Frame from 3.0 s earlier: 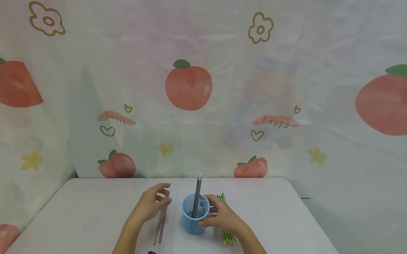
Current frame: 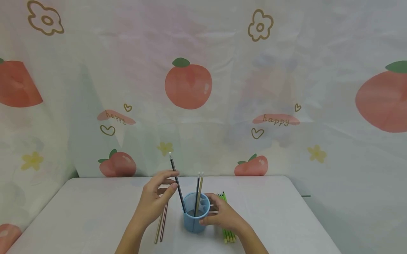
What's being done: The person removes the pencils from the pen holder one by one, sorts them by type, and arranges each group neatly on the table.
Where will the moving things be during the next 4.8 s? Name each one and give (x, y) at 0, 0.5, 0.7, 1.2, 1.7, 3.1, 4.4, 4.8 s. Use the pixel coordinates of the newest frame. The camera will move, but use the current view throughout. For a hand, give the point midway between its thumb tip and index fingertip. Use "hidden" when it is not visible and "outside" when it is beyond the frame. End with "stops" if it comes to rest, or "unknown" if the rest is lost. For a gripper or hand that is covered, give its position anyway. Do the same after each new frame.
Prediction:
dark striped pencil: (177, 183) (168, 186) (167, 186) (161, 188) (158, 191) (155, 209) (159, 216) (159, 216)
left hand: (185, 179) (179, 179) (176, 179) (170, 175) (168, 177) (167, 194) (167, 202) (168, 198)

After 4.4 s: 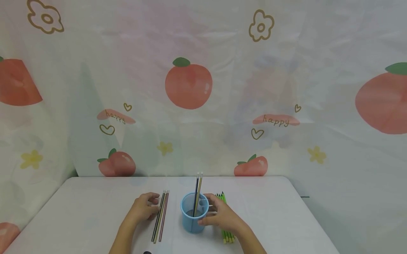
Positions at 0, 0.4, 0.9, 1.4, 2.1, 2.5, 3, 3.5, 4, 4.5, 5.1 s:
dark blue pencil: (196, 195) (196, 195) (196, 195) (196, 195) (196, 195) (195, 195) (193, 194) (191, 194) (189, 192) (185, 188) (182, 186)
left hand: (166, 202) (168, 198) (177, 187) (190, 187) (204, 197) (205, 198) (203, 197) (202, 196) (200, 193) (195, 188) (190, 182)

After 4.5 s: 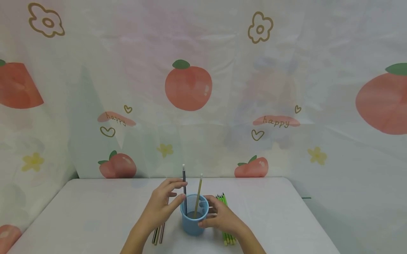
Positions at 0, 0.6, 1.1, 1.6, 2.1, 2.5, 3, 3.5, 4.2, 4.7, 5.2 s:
dark blue pencil: (185, 190) (182, 187) (178, 184) (173, 187) (169, 187) (160, 186) (155, 188) (153, 193) (154, 201) (153, 205) (153, 209)
left hand: (195, 189) (190, 184) (185, 180) (183, 181) (175, 176) (167, 173) (163, 175) (162, 180) (164, 188) (165, 192) (165, 195)

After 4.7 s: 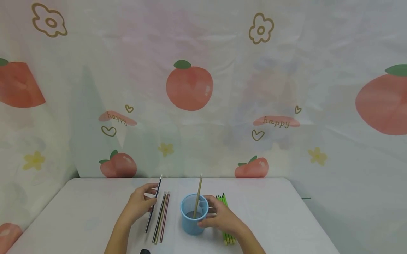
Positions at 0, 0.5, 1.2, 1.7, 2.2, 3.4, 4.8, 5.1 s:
dark blue pencil: (154, 204) (154, 209) (153, 214) (154, 218) stops
left hand: (165, 191) (165, 195) (165, 201) (166, 205) (167, 205) (202, 200) stops

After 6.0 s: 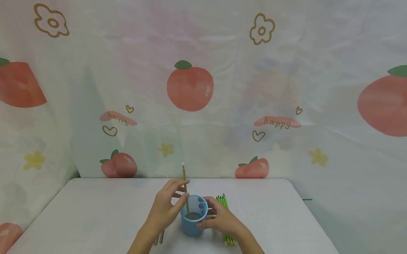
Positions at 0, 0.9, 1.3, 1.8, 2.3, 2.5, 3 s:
yellow pencil: (186, 190) (178, 186) (171, 184) (157, 188) (152, 199) (152, 202) (150, 209)
left hand: (197, 187) (184, 181) (175, 173) (163, 175) (162, 183) (162, 187) (161, 194)

